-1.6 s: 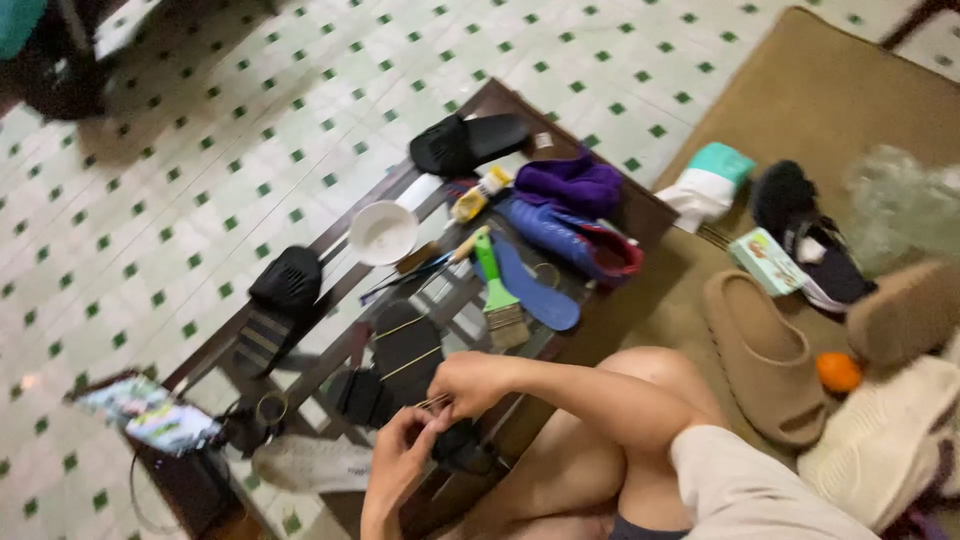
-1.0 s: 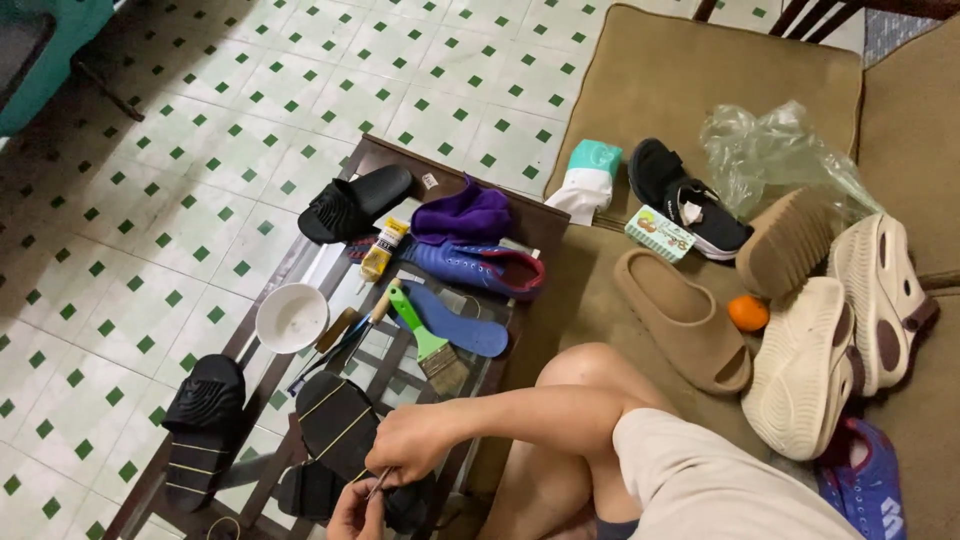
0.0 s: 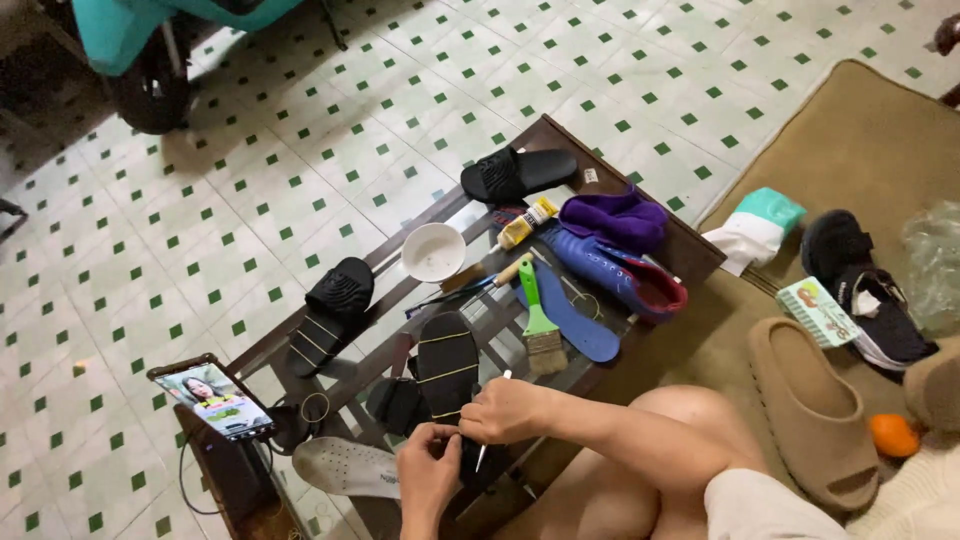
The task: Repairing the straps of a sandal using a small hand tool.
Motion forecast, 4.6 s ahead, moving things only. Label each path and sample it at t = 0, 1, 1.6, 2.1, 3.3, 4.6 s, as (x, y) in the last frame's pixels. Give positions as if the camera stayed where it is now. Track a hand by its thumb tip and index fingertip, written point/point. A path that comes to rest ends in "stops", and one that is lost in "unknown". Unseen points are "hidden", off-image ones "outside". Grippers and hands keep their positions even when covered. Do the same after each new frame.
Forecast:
black sandal with yellow rubber bands: (450, 384) (437, 388) (428, 385) (441, 386) (433, 390) (432, 391)
left hand: (453, 442)/(455, 439) (449, 440)/(443, 446) (441, 438)/(438, 439) (439, 443)/(439, 445) stops
right hand: (472, 424)/(482, 422) (452, 430)/(468, 429) (455, 430)/(466, 426) (454, 431)/(469, 426) (451, 430)/(470, 426) (450, 434)/(459, 431)

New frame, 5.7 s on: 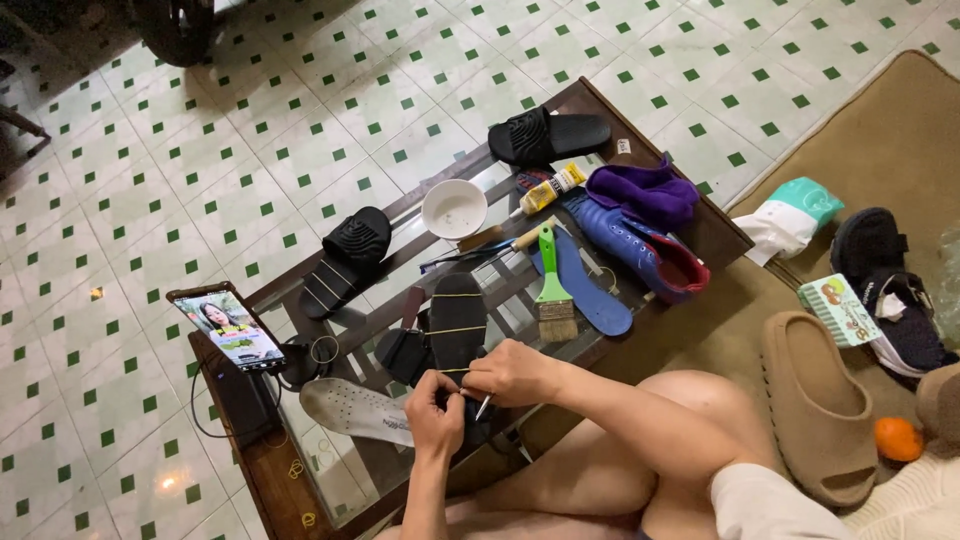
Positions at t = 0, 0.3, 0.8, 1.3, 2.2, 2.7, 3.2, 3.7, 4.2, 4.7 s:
black sandal with yellow rubber bands: (459, 345) (464, 340) (462, 342) (446, 346) (425, 350) (443, 343) (466, 353) stops
small metal hand tool: (483, 405) (484, 400) (485, 402) (485, 399) (473, 378) (481, 372) (485, 390) (487, 394) (488, 395) (485, 403)
left hand: (453, 395)/(455, 394) (455, 392)/(459, 383) (465, 395)/(463, 382) (464, 398)/(462, 393) (446, 395)/(428, 401) (453, 388)/(425, 395) (459, 396)/(437, 402) (462, 397)/(438, 402) (458, 401)/(445, 403) (461, 402)/(447, 405)
right hand: (469, 387)/(479, 385) (469, 380)/(480, 378) (473, 385)/(479, 382) (473, 393)/(479, 389) (464, 382)/(460, 381) (472, 378)/(457, 374) (482, 396)/(477, 392) (481, 389)/(490, 389) (496, 382)/(473, 400) (488, 395)/(495, 394)

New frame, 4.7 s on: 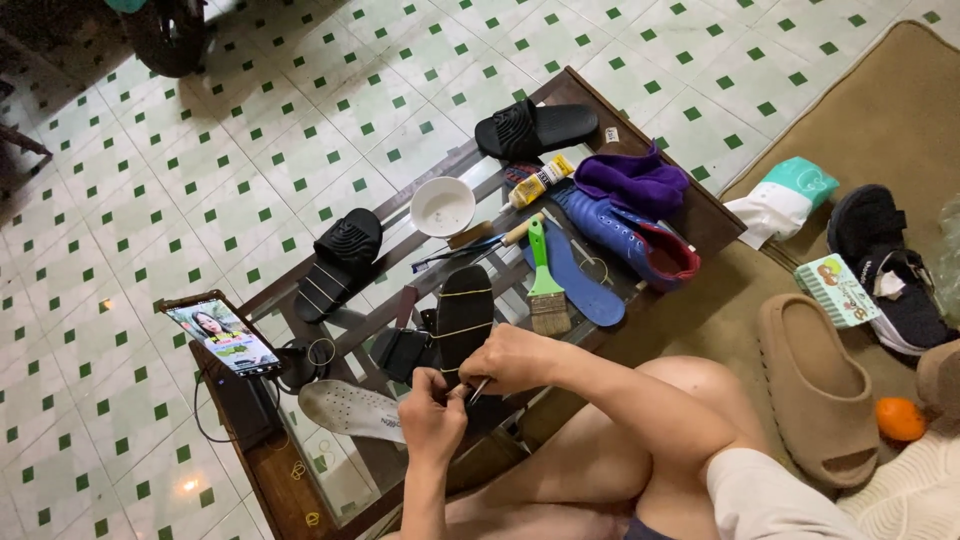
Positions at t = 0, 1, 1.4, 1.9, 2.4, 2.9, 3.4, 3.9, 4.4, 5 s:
small metal hand tool: (478, 388) (475, 390) (473, 389) (465, 400) (464, 402) (476, 387) (482, 376) (492, 383) (488, 374) (490, 363)
left hand: (456, 389)/(442, 392) (466, 392)/(429, 359) (453, 380)/(464, 369) (455, 398)/(451, 357) (460, 399)/(445, 359) (471, 401)/(466, 371) (452, 396)/(449, 362) (461, 400)/(453, 361) (462, 390)/(438, 344) (459, 389)/(445, 343)
right hand: (481, 381)/(488, 379) (485, 386)/(478, 376) (480, 389)/(476, 375) (477, 395)/(471, 375) (474, 400)/(464, 394) (480, 397)/(468, 387) (478, 391)/(482, 390) (492, 398)/(507, 394) (480, 383)/(496, 384) (476, 373)/(476, 375)

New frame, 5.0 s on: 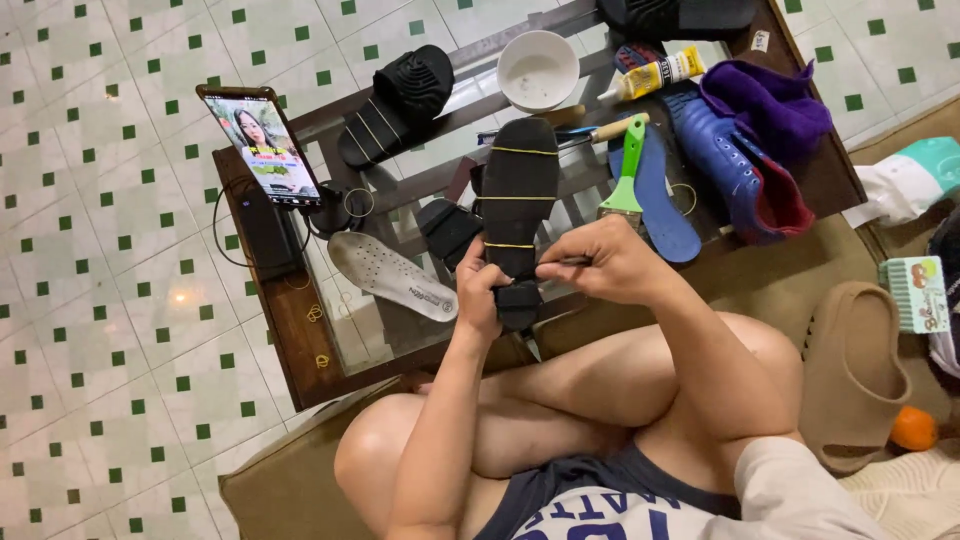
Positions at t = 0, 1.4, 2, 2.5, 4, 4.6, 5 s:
black sandal with yellow rubber bands: (514, 222) (497, 237) (504, 238) (479, 230) (499, 226) stops
small metal hand tool: (564, 262) (558, 288) (561, 270) (560, 253) (516, 274) (529, 263) (523, 267)
left hand: (502, 280)/(498, 229) (486, 291)/(487, 251) (500, 294)/(506, 252) (485, 269)/(455, 233) (498, 284)/(485, 240) stops
right hand: (544, 269)/(545, 271) (550, 309)/(554, 310) (574, 262)/(555, 268) (560, 261)/(551, 250) (517, 273)/(522, 263) (518, 263)/(535, 270) (516, 274)/(535, 277)

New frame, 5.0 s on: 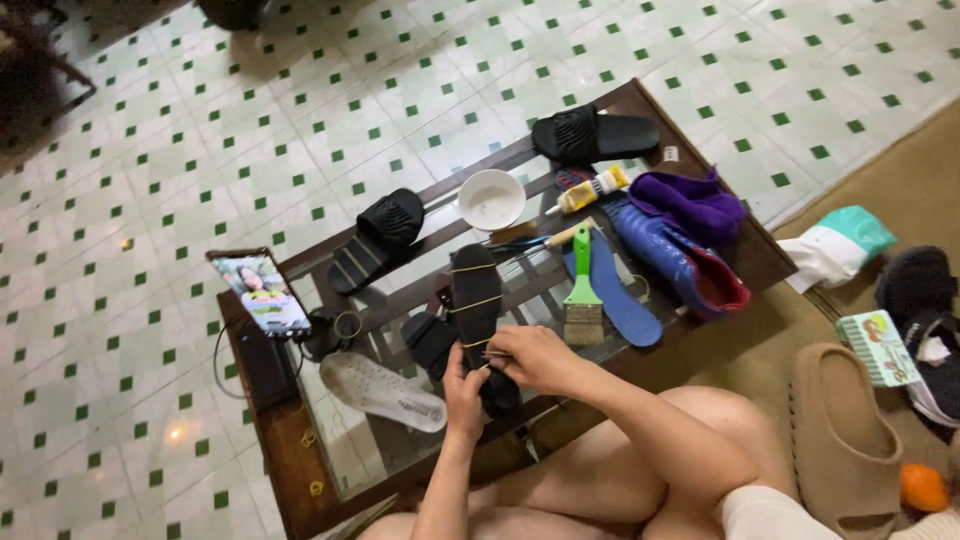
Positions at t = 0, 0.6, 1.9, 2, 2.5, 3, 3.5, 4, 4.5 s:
small metal hand tool: (497, 354) (497, 361) (510, 341) (512, 338) (507, 343) stops

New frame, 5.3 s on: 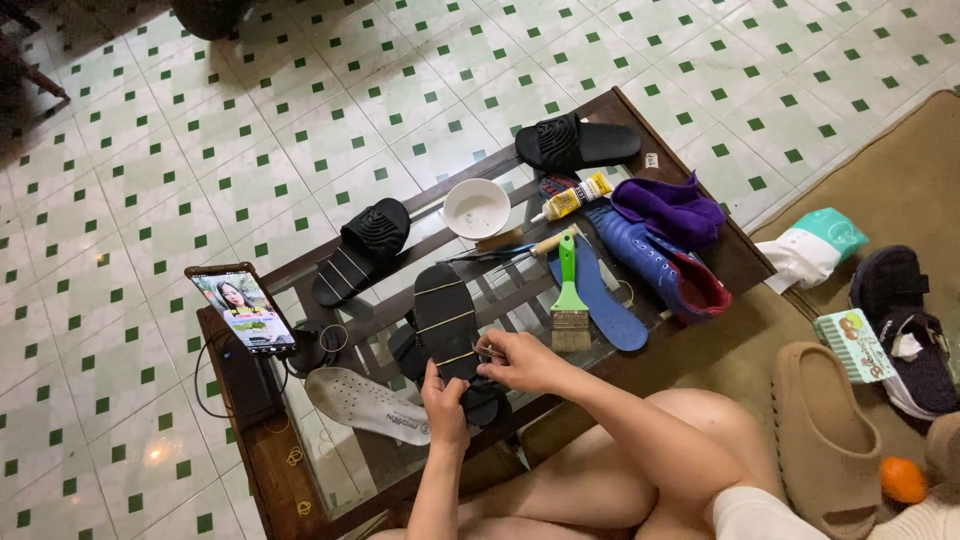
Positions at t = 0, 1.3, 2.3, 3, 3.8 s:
black sandal with yellow rubber bands: (450, 339) (445, 342) (440, 335) (430, 331) (451, 325)
left hand: (460, 384)/(457, 354) (456, 386)/(452, 356) (453, 378)/(446, 349) (453, 368)/(431, 334) (464, 372)/(447, 334)
right hand: (484, 372)/(482, 356) (479, 408)/(477, 357) (488, 396)/(475, 356) (493, 373)/(490, 367) (483, 375)/(482, 371)

